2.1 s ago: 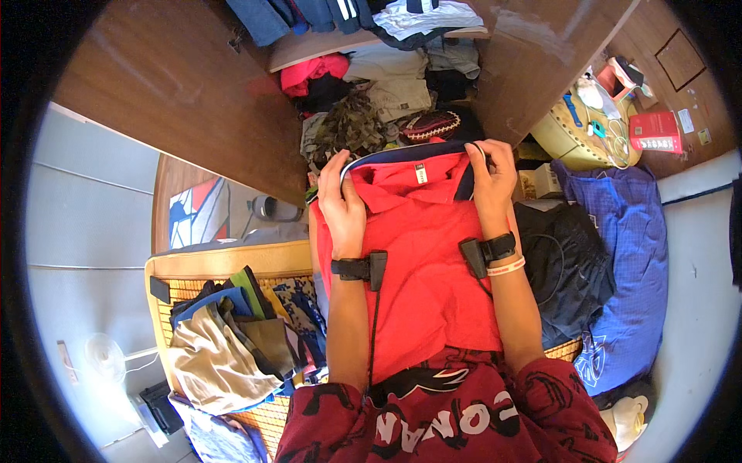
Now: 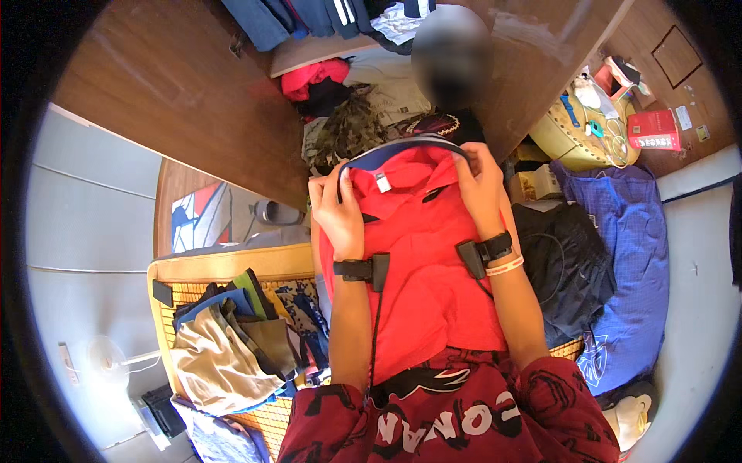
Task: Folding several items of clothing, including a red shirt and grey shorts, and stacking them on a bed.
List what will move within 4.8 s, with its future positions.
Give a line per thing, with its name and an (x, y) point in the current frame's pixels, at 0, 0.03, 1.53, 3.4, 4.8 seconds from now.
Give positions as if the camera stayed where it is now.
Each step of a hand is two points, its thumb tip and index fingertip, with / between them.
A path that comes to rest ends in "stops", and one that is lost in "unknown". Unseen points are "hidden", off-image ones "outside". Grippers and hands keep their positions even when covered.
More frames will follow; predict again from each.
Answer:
red polo shirt: (420, 260) (420, 260) (421, 262) (536, 197) (423, 289)

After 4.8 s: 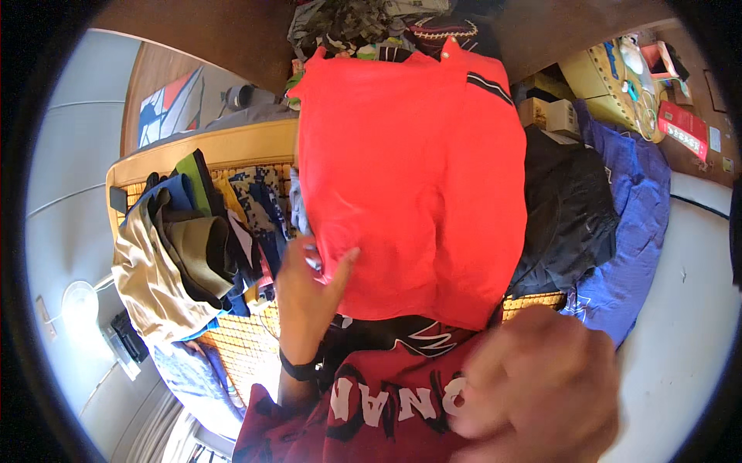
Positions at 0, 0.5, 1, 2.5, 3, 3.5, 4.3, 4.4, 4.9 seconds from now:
red polo shirt: (412, 191) (405, 197) (409, 185) (388, 158) (390, 167) (393, 164) (465, 180) stops
left hand: (347, 253)/(304, 236) (319, 300)/(312, 286) (321, 160)/(287, 130) (241, 45)/(229, 36) (220, 96)/(197, 89) (224, 81)/(212, 66) outside outside (423, 19)/(424, 21)
right hand: (609, 374)/(615, 364) (528, 298)/(514, 271) (472, 181)/(481, 130) (475, 179)/(485, 130) (417, 224)/(416, 172) (324, 287)/(323, 276) (498, 323)/(513, 290) (501, 335)/(508, 309) (523, 315)/(523, 312)

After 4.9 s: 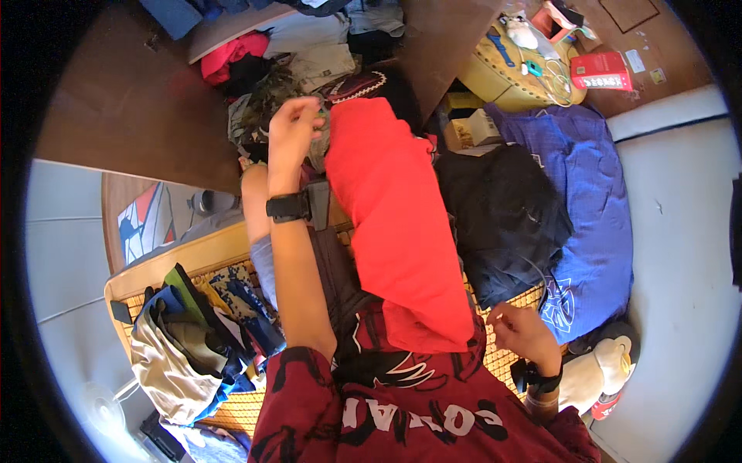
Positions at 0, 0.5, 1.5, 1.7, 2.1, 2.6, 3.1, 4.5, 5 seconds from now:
red polo shirt: (400, 226) (405, 205) (373, 193) (378, 197) (379, 199) (377, 197) (381, 210) outside outside
left hand: (313, 105)/(316, 104) (349, 117)/(355, 127) (261, 136)/(278, 115) (266, 137)/(282, 115) (267, 145)/(279, 122) (265, 144)/(279, 120) (265, 152)/(282, 136) unknown
right hand: (492, 324)/(492, 322) (434, 122)/(448, 129) (396, 136)/(407, 101) (406, 140)/(413, 118) (410, 131)/(423, 136) (427, 124)/(441, 120) (405, 148)/(408, 131) outside outside

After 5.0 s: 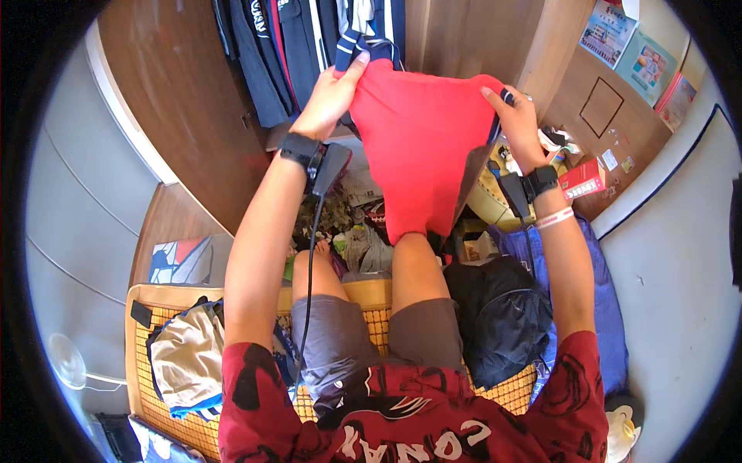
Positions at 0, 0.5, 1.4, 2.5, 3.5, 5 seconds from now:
red polo shirt: (420, 145) (442, 295) (430, 314) (433, 318) (421, 318) (413, 300)
left hand: (364, 58)/(376, 75) (435, 370)/(464, 309) (426, 397)/(464, 378) (446, 371)/(459, 350) (438, 364)/(462, 352) (379, 201)/(390, 194)
right hand: (485, 91)/(484, 95) (542, 285)/(537, 277) (532, 346)/(522, 332) (502, 350)/(502, 338) (489, 390)/(477, 375) (490, 366)/(489, 350)

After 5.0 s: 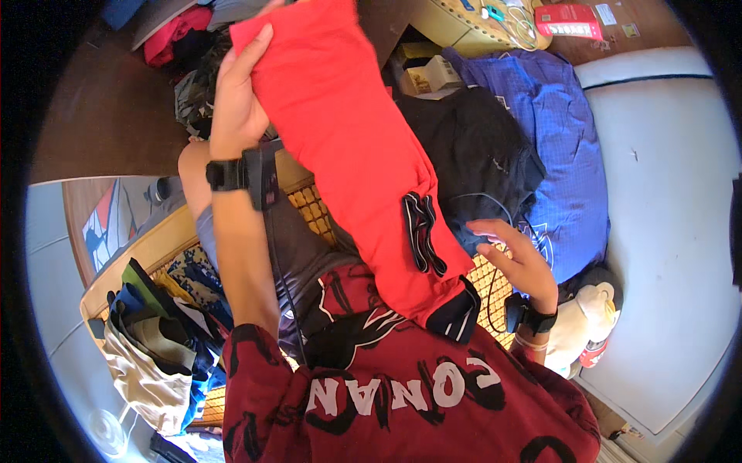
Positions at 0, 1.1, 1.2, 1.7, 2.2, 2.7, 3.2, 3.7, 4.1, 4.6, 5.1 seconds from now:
red polo shirt: (354, 162) (436, 234) (426, 225) (189, 234) (180, 350) (163, 372) (163, 372) (163, 372) (181, 342) (170, 348) (128, 355)
left hand: (265, 31)/(285, 16) (389, 241)/(379, 217) (378, 243)/(364, 190) (176, 407)/(125, 361) (188, 430)/(187, 413) (142, 454)/(122, 440) (135, 397)/(111, 394) (120, 419)/(96, 406) (128, 365)/(112, 361) (133, 366)/(116, 363) (109, 379)/(79, 360)
right hand: (481, 249)/(475, 226) (464, 232)/(448, 215) (464, 216)/(446, 198) (153, 222)/(130, 180) (119, 311)/(120, 299) (248, 107)/(257, 109) (260, 112)/(271, 107) (163, 441)/(113, 410) (179, 389)/(122, 340) (174, 381)/(122, 344) (167, 317)/(148, 306)

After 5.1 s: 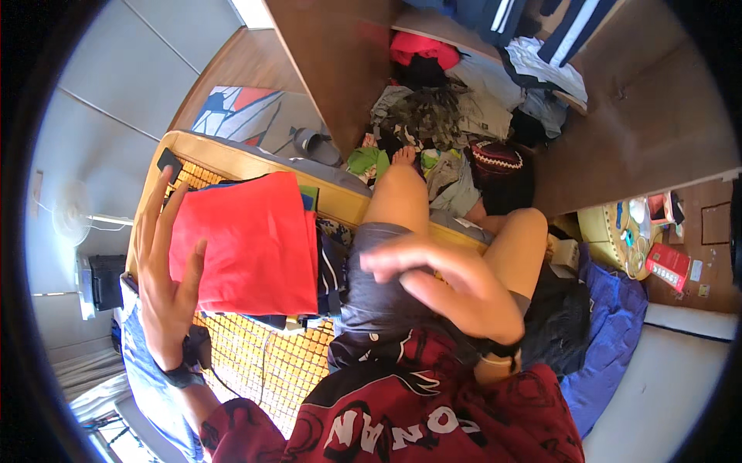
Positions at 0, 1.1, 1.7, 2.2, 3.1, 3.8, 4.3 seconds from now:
red polo shirt: (247, 247) (250, 279) (241, 327) (242, 329) (207, 311) stops
stack of folded clothes: (296, 243) (288, 260) (276, 293) (273, 280) (260, 269) stops
left hand: (196, 235)/(180, 184) (268, 197)/(269, 196) (266, 268)/(256, 254) (243, 254)/(244, 229) (545, 109)/(549, 130) (422, 104)/(433, 110) (402, 104)/(412, 108)
right hand: (401, 291)/(378, 267) (376, 324)/(369, 279) (315, 301)/(305, 270) (322, 294)/(310, 260) (471, 226)/(459, 224) (448, 159)/(447, 165) (446, 201)/(452, 196)

